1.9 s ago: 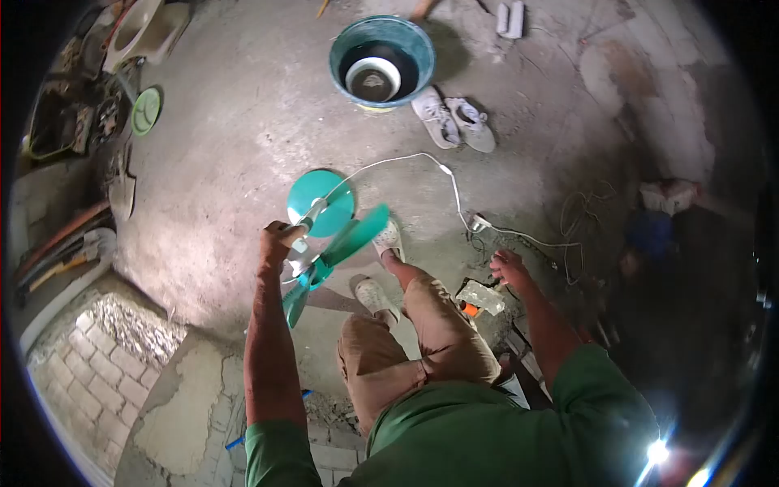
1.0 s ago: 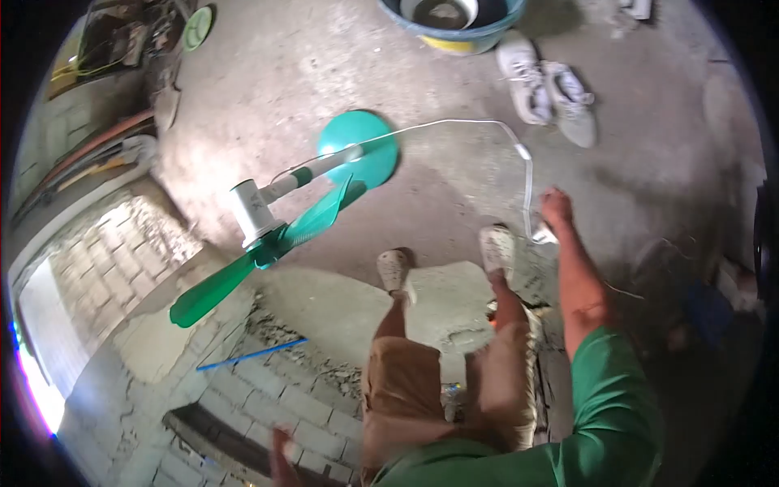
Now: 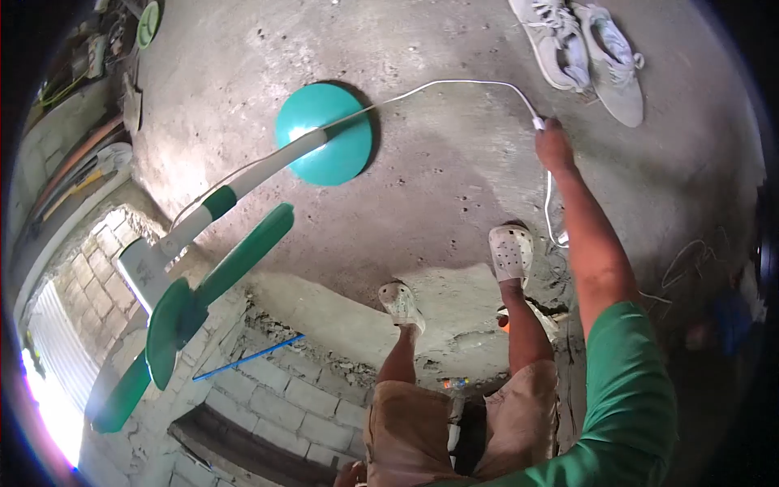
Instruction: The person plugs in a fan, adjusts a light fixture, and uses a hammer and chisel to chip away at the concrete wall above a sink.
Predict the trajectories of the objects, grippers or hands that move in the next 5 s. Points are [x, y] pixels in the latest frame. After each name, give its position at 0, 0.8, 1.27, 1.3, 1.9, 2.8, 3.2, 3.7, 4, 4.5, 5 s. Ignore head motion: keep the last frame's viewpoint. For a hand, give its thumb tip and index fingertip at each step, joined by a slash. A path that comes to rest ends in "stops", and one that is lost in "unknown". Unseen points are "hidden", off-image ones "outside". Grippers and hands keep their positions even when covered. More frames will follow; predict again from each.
left hand: [359, 458]/[363, 457] [366, 481]/[369, 470] [361, 486]/[359, 471] [358, 485]/[356, 469] [348, 470]/[352, 465] [385, 483]/[389, 475] [404, 479]/[408, 473] outside outside outside outside
right hand: [538, 129]/[545, 124] [587, 334]/[598, 318] [613, 434]/[616, 419] [612, 439]/[615, 423] outside/[511, 473] outside/[509, 486] outside [347, 476]/[355, 464] [288, 479]/[288, 468] [257, 464]/[257, 456] [262, 481]/[264, 475]

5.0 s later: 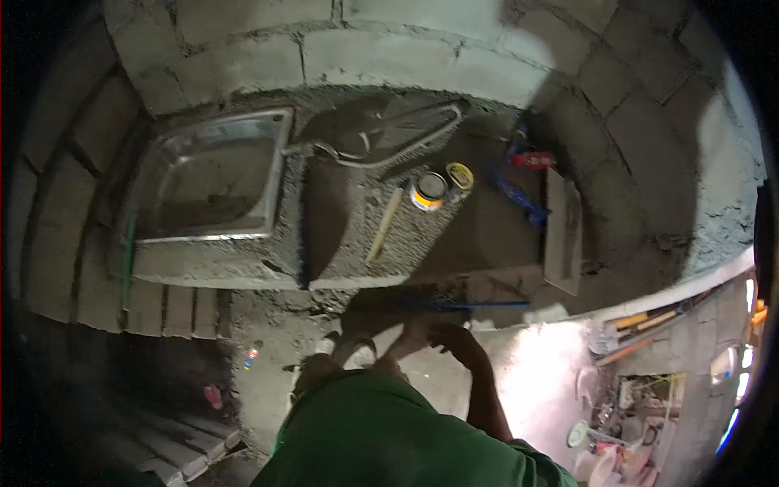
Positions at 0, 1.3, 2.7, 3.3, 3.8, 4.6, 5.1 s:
claw hammer: [304, 198] [304, 198] [303, 185] [292, 178] [203, 95] [222, 68] [217, 67]
green chisel: [129, 262] [129, 262] [149, 106] [171, 91] stops
left hand: outside [296, 321]/[301, 287] [143, 115]/[145, 124] [165, 98]/[170, 94] [168, 100]/[168, 104] [166, 101]/[167, 99] [169, 104]/[169, 96]
right hand: [436, 335]/[430, 328] [450, 236]/[446, 232] [289, 214]/[311, 202] [277, 200]/[287, 211] [182, 120]/[192, 117] [212, 85]/[226, 88] [204, 83]/[222, 85]

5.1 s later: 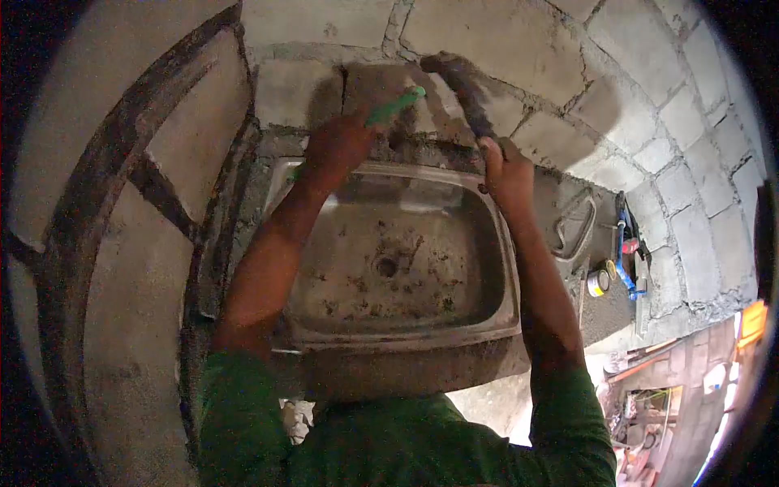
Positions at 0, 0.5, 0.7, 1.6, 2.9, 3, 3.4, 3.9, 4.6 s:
claw hammer: [476, 117] [492, 122] [484, 96] [478, 109] [552, 166] [536, 161] [486, 124] [475, 93] [464, 115]
green chisel: [375, 117] [375, 112] [378, 106] [384, 108] [376, 104] [374, 101] [371, 110] [368, 102] [379, 102]
left hand: [376, 134]/[363, 114] [370, 125]/[361, 116] [374, 124]/[362, 114] [380, 112]/[369, 93] [377, 112]/[355, 117] [373, 110]/[352, 114] [370, 120]/[352, 119] [369, 114]/[353, 122] [371, 112]/[359, 105]
right hand: [489, 146]/[495, 154] [477, 167]/[497, 155] [487, 133]/[494, 145] [478, 140]/[485, 144] [546, 198]/[526, 215] [532, 194]/[520, 214] [478, 147]/[489, 151] [479, 130]/[498, 118] [472, 141]/[482, 151]

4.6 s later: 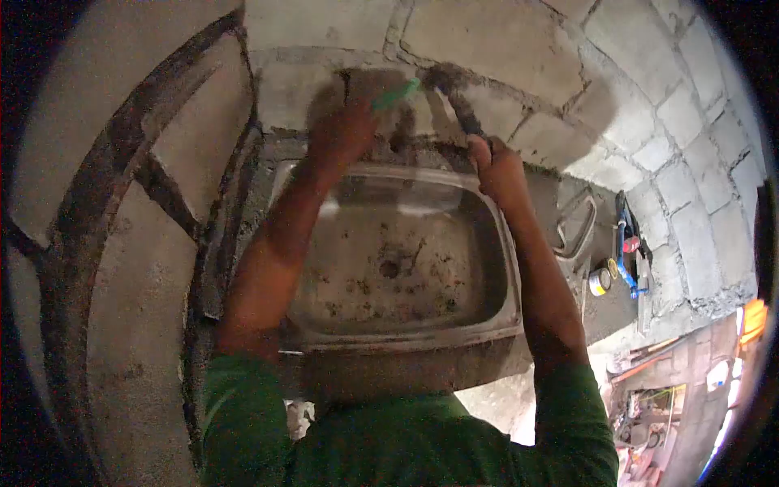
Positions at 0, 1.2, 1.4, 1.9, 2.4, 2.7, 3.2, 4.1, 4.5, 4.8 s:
claw hammer: [465, 116] [531, 67] [464, 78] [596, 39] [556, 122] [561, 125] [490, 119] [492, 120] [561, 122] [569, 124]
green chisel: [381, 103] [377, 94] [376, 93] [375, 132] [386, 107] [394, 88] [395, 99] [406, 91] [416, 96] [417, 101]
left hand: [373, 114]/[361, 108] [376, 107]/[356, 106] [373, 106]/[358, 101] [370, 145]/[358, 134] [379, 121]/[359, 112] [385, 102]/[374, 90] [389, 112]/[371, 105] [402, 108]/[386, 98] [411, 109]/[396, 100] [410, 117]/[393, 108]
right hand: [472, 142]/[483, 151] [528, 92]/[518, 100] [480, 94]/[481, 90] [586, 56]/[562, 62] [560, 156]/[548, 166] [561, 162]/[550, 172] [486, 148]/[501, 152] [491, 143]/[494, 152] [553, 149]/[550, 152] [569, 152]/[556, 151]

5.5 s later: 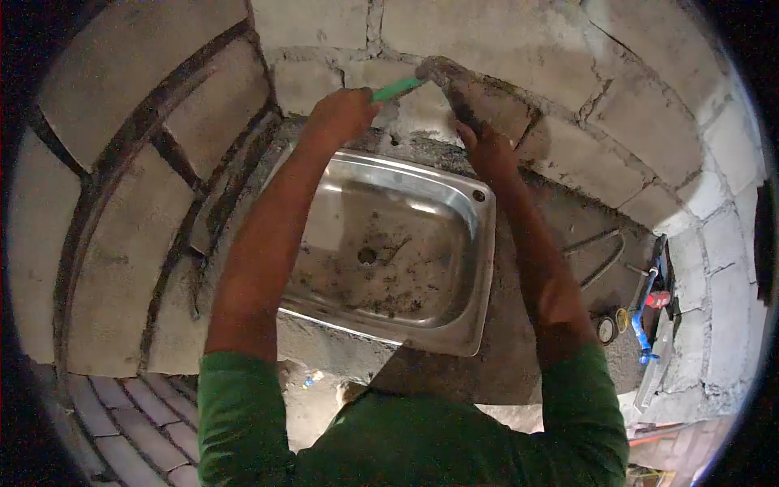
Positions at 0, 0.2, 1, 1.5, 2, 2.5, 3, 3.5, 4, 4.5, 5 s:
claw hammer: [460, 106] [491, 66] [485, 72] [480, 89] [475, 102] [481, 94] [477, 64] [470, 31] [502, 89] [468, 113] [496, 99]
green chisel: [383, 94] [392, 91] [394, 93] [394, 92] [393, 94] [373, 112] [375, 104] [368, 98] [399, 122] [396, 114] [393, 107]
left hand: [376, 110]/[366, 102] [382, 108]/[371, 105] [385, 107]/[373, 106] [384, 105]/[371, 103] [384, 112]/[371, 114] [376, 136]/[363, 138] [372, 120]/[355, 124] [368, 135]/[361, 126] [392, 147]/[375, 147] [391, 134]/[376, 134] [391, 138]/[378, 135]
right hand: [463, 130]/[477, 132] [491, 96]/[500, 95] [488, 92]/[494, 97] [480, 113]/[489, 111] [480, 140]/[479, 126] [488, 123]/[492, 128] [479, 91]/[486, 83] [457, 55]/[469, 39] [502, 116]/[508, 116] [478, 135]/[486, 138] [496, 124]/[494, 114]

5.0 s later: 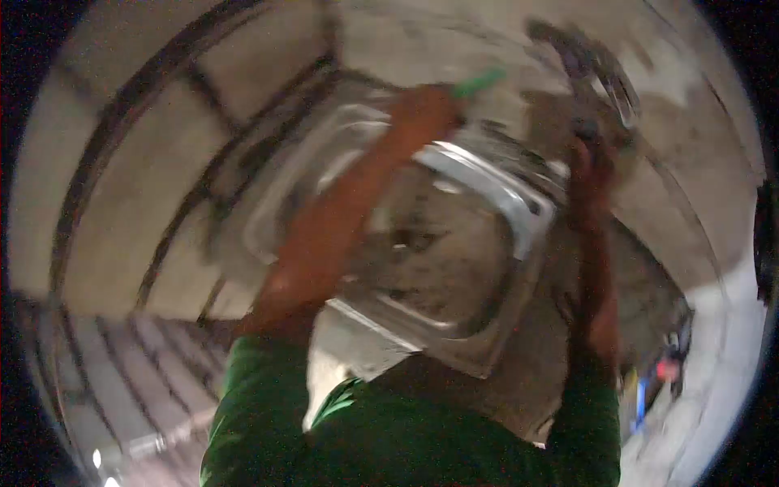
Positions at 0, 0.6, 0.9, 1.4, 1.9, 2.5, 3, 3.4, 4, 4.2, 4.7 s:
claw hammer: [585, 112] [558, 116] [548, 117] [620, 153] [592, 280] [582, 259] [583, 254] hidden hidden hidden hidden
green chisel: [467, 88] [472, 88] [474, 87] [443, 170] [346, 278] [347, 270] [347, 270] hidden hidden hidden hidden
left hand: [458, 122]/[445, 115] [470, 102]/[463, 94] [461, 118]/[455, 112] [417, 192]/[405, 182] [360, 288]/[360, 278] [375, 448]/[366, 438] [388, 466]/[381, 457] outside outside outside unknown
right hand: [580, 141]/[579, 128] [545, 139]/[544, 134] [553, 154]/[552, 150] [617, 187]/[625, 189] [593, 297]/[609, 289] [581, 273]/[594, 258] [586, 267]/[596, 252] [531, 324]/[542, 296] [274, 465]/[288, 460] [246, 484]/[256, 480] outside/[249, 486]

